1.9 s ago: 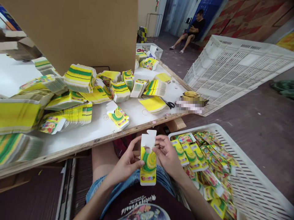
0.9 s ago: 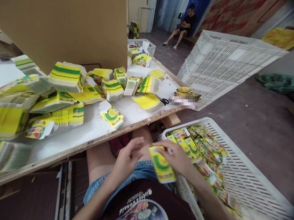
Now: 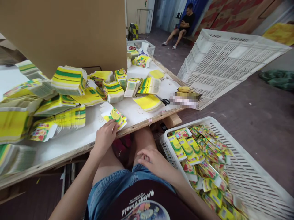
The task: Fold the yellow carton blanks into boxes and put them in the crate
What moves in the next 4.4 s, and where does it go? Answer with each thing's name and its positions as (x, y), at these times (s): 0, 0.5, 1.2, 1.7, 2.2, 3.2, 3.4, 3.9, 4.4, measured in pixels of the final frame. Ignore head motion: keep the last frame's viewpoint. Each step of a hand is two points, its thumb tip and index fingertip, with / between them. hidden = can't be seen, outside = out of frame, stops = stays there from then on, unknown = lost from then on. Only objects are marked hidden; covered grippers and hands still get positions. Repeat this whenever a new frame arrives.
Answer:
yellow carton: (115, 118) (118, 120) (139, 152) (136, 157) (138, 164) (141, 165) (140, 166) (139, 162) (139, 162)
left hand: (118, 125)/(119, 123) (119, 135)/(123, 129) (137, 152)/(142, 140) (133, 145)/(143, 143) (138, 152)/(143, 150) (140, 162)/(138, 145) (139, 160)/(139, 148) (139, 157)/(140, 145) (138, 156)/(139, 144)
right hand: (138, 160)/(135, 157) (143, 140)/(138, 140) (141, 151)/(141, 149) (145, 150)/(147, 142) (147, 148)/(149, 141) (146, 149)/(144, 146) (147, 150)/(141, 148) (144, 154)/(142, 146) (143, 155)/(141, 144)

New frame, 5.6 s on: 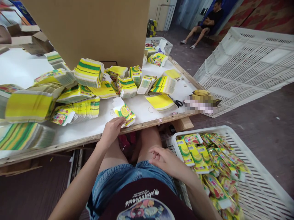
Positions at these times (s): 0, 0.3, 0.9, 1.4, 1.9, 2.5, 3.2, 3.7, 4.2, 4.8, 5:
yellow carton: (124, 114) (144, 127) (143, 149) (146, 150) (149, 162) (147, 158) (149, 156) hidden hidden hidden hidden
yellow carton: hidden (125, 113) (125, 113) (125, 113) (125, 113) (125, 113) (125, 113) (125, 113) (127, 116) (133, 131) (136, 138)
left hand: (124, 122)/(127, 120) (134, 147)/(141, 142) (140, 148)/(148, 142) (146, 152)/(140, 134) (149, 159)/(147, 140) (148, 153)/(147, 140) (149, 152)/(148, 138) (136, 129)/(131, 115) (130, 126)/(132, 122) (129, 131)/(135, 125) (133, 136)/(140, 131)
right hand: (150, 160)/(148, 154) (159, 136)/(153, 133) (148, 150)/(147, 147) (150, 149)/(152, 136) (154, 144)/(151, 138) (150, 149)/(150, 141) (155, 144)/(152, 139) (179, 149)/(179, 145) (141, 125)/(141, 122) (140, 131)/(141, 130) (142, 139)/(143, 137)

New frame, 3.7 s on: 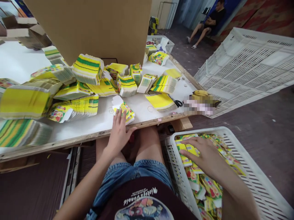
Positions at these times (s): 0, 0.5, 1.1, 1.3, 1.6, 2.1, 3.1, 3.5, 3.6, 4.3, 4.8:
yellow carton: (125, 112) (126, 115) (131, 130) (134, 137) (139, 146) (143, 146) (144, 152) (196, 177) (227, 202) stops
yellow carton: hidden hidden (124, 113) (124, 113) (124, 113) (124, 113) (124, 113) (124, 113) (124, 113) (148, 138) (143, 148)
left hand: (135, 128)/(130, 113) (129, 124)/(131, 121) (128, 130)/(134, 124) (132, 135)/(139, 130) (136, 138)/(141, 135) (142, 144)/(136, 128) (146, 148)/(145, 133) (142, 135)/(141, 122) (135, 128)/(131, 115) (142, 148)/(141, 132) (141, 144)/(146, 140)
right hand: (178, 149)/(177, 145) (140, 124)/(140, 121) (139, 130)/(140, 129) (141, 138)/(142, 136) (144, 142)/(146, 145) (148, 144)/(150, 131) (147, 144)/(147, 134) (175, 151)/(174, 154) (183, 155)/(183, 158) (154, 140)/(156, 137) (147, 148)/(147, 147)

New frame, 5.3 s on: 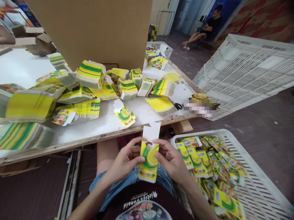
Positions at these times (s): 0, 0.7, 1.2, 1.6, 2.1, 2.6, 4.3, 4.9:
yellow carton: (125, 116) (125, 116) (125, 116) (125, 116) (125, 116) (125, 115) (146, 154) (155, 167)
left hand: (148, 159)/(146, 142) (150, 158)/(151, 142) (151, 156)/(151, 141) (153, 157)/(152, 142) (128, 124)/(128, 120) (124, 122)/(122, 126) (145, 145)/(148, 142) (153, 161)/(151, 149)
right hand: (156, 153)/(153, 144) (155, 152)/(154, 143) (154, 151)/(154, 140) (153, 149)/(152, 140) (169, 161)/(169, 157) (153, 155)/(152, 150) (153, 146)/(155, 139) (161, 149)/(159, 156)

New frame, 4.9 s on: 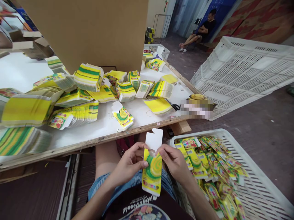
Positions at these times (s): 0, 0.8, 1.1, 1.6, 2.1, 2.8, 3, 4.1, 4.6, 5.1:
yellow carton: (152, 169) (150, 160) (153, 164) hidden hidden hidden hidden hidden hidden hidden
yellow carton: (123, 117) (123, 117) (123, 117) (123, 117) (122, 116) (138, 152) (134, 152) (143, 148) (146, 162) (146, 156)
left hand: (151, 164)/(149, 151) (150, 157)/(150, 141) (154, 159)/(153, 144) (129, 126)/(124, 116) (120, 121)/(122, 120) (134, 146)/(146, 140) (131, 143)/(145, 143) (143, 149)/(137, 134) (146, 158)/(143, 137) (146, 153)/(146, 140)
right hand: (159, 150)/(157, 158) (153, 152)/(154, 141) (157, 146)/(152, 142) (170, 156)/(169, 152) (153, 149)/(150, 149) (145, 147)/(145, 146) (150, 146)/(149, 140) (150, 146)/(151, 139) (153, 145)/(151, 147) (149, 149)/(148, 140)

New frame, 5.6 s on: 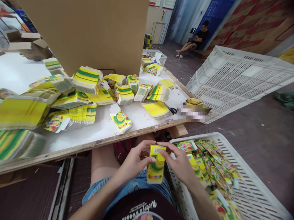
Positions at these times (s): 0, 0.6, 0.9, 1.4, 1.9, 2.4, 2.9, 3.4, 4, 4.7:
yellow carton: (120, 120) (120, 120) (121, 120) (146, 136) (156, 170) (152, 158) (152, 155) (155, 167) (153, 162) hidden
left hand: (157, 158)/(155, 142) (122, 128)/(118, 121) (117, 124)/(115, 130) (135, 147)/(135, 148) (150, 167)/(155, 161) (145, 153)/(148, 151) (147, 152)/(143, 145) (150, 168)/(147, 157) (150, 160)/(150, 147) (126, 126)/(116, 119)
right hand: (163, 149)/(159, 144) (163, 162)/(163, 162) (155, 161)/(154, 156) (151, 150)/(149, 137) (149, 156)/(151, 154) (151, 152)/(151, 152) (154, 149)/(156, 145) (156, 154)/(152, 160) (153, 156)/(152, 147) (187, 156)/(189, 151)

